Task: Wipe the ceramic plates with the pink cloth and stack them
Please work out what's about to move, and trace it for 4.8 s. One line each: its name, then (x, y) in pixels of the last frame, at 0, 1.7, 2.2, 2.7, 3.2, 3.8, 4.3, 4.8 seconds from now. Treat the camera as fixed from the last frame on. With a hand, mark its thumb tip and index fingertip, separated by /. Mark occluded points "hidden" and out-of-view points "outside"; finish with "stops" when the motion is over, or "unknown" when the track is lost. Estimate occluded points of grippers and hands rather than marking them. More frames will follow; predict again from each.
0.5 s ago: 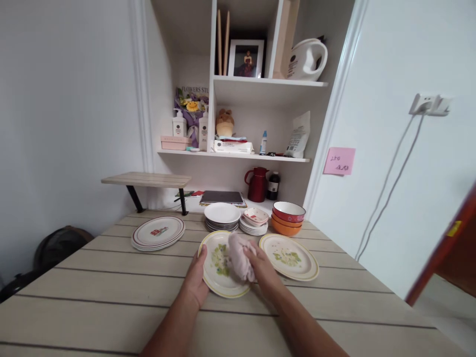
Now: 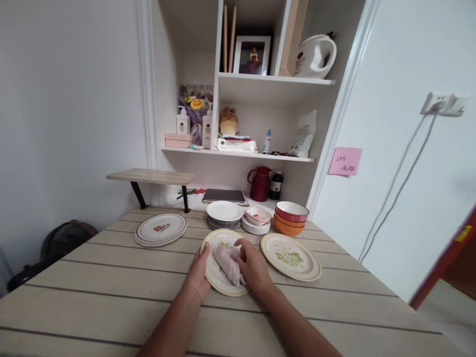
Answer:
pink cloth: (228, 263) (211, 264) (232, 235) (212, 265) (235, 244) (227, 283) (245, 233) (208, 243)
left hand: (211, 243)/(217, 239) (200, 242)/(226, 242) (207, 242)/(212, 239) (208, 242)/(216, 239) (209, 242)/(212, 238) (210, 241)/(223, 240) (218, 242)/(217, 238) (211, 240)/(220, 238)
right hand: (235, 254)/(234, 245) (221, 272)/(209, 263) (240, 244)/(234, 235) (223, 274)/(214, 267) (239, 248)/(235, 239) (228, 286)/(217, 274) (249, 237)/(245, 228) (214, 259)/(204, 245)

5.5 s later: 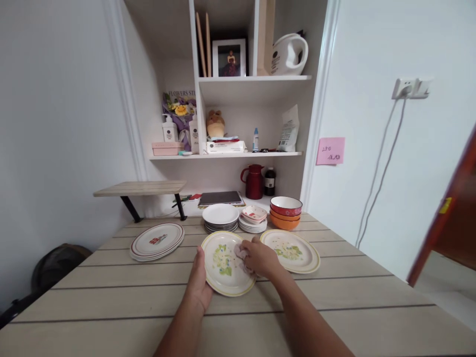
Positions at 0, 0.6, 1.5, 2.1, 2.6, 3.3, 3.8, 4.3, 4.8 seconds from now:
pink cloth: (242, 254) (212, 255) (212, 268) (242, 261) (233, 283) (216, 236) (231, 286) (217, 237) (240, 283)
left hand: (204, 247)/(215, 243) (201, 248)/(220, 243) (204, 247)/(220, 246) (201, 249)/(216, 244) (202, 248)/(220, 244) (204, 247)/(218, 243) (194, 251)/(220, 245) (204, 247)/(218, 242) (194, 250)/(219, 243)
right hand: (250, 260)/(242, 252) (219, 260)/(208, 253) (215, 269)/(205, 262) (245, 266)/(240, 255) (242, 295)/(223, 281) (221, 254)/(215, 237) (242, 293)/(224, 284) (224, 253)/(214, 235) (246, 293)/(230, 275)

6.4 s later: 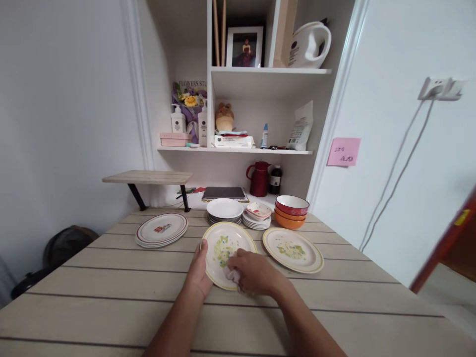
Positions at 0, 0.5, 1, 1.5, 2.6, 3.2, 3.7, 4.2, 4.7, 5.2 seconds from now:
pink cloth: (233, 273) (231, 230) (229, 277) (237, 234) (231, 226) (231, 229) (245, 284) (223, 233) (248, 281) (239, 249)
left hand: (208, 240)/(217, 236) (208, 238)/(218, 235) (205, 239)/(224, 238) (207, 238)/(218, 235) (214, 240)/(218, 236) (224, 249)/(217, 242) (216, 245)/(214, 236) (214, 239)/(220, 236) (208, 239)/(217, 237) (210, 240)/(218, 236)
right hand: (242, 281)/(231, 272) (238, 240)/(231, 230) (231, 283)/(221, 270) (242, 242)/(237, 229) (236, 237)/(231, 220) (237, 237)/(230, 224) (244, 283)/(234, 273) (228, 238)/(223, 229) (243, 271)/(236, 264) (239, 241)/(237, 235)

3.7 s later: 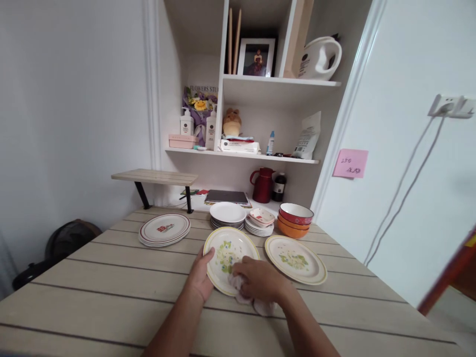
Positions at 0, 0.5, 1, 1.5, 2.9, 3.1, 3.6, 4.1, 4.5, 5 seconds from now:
pink cloth: (246, 291) (226, 237) (249, 287) (241, 254) (222, 258) (231, 257) (235, 255) (221, 269) (225, 239) (231, 238)
left hand: (218, 248)/(217, 239) (217, 242)/(223, 239) (211, 242)/(219, 240) (213, 243)/(221, 239) (214, 244)/(219, 241) (213, 244)/(218, 240) (213, 244)/(218, 240) (207, 241)/(227, 243) (218, 244)/(219, 239) (226, 254)/(221, 240)
right hand: (245, 289)/(235, 279) (231, 242)/(226, 232) (245, 277)/(238, 269) (241, 246)/(240, 240) (224, 264)/(222, 265) (240, 266)/(228, 250) (246, 262)/(234, 250) (228, 285)/(215, 264) (234, 246)/(223, 239) (235, 246)/(228, 238)

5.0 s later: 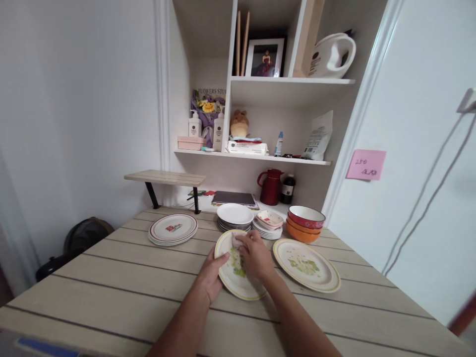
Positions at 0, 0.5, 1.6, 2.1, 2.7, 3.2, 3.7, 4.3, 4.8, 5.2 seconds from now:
pink cloth: (239, 240) (235, 236) (231, 244) (241, 275) (251, 239) (223, 243) (252, 246) (231, 279) (241, 238) (249, 270)
left hand: (233, 255)/(228, 241) (233, 262)/(228, 242) (221, 242)/(229, 240) (219, 243)/(231, 243) (226, 244)/(230, 241) (234, 254)/(232, 246) (226, 248)/(227, 242) (222, 244)/(230, 243) (215, 242)/(232, 242) (213, 243)/(231, 243)
right hand: (243, 248)/(235, 239) (243, 245)/(234, 236) (235, 249)/(229, 241) (247, 288)/(239, 274) (254, 241)/(252, 233) (234, 253)/(219, 242) (260, 250)/(251, 241) (240, 284)/(227, 276) (248, 244)/(241, 236) (255, 274)/(247, 264)

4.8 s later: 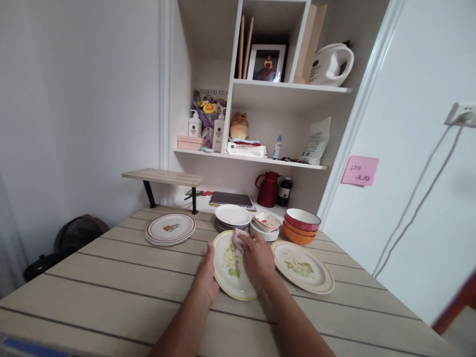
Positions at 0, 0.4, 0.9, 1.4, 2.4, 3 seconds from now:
pink cloth: (239, 239) (246, 272) (221, 251) (244, 242) (252, 281) (226, 240)
right hand: (246, 246)/(239, 238) (252, 276)/(245, 265) (227, 257)/(218, 246) (249, 246)/(245, 236) (260, 288)/(246, 278) (229, 252)/(223, 238)

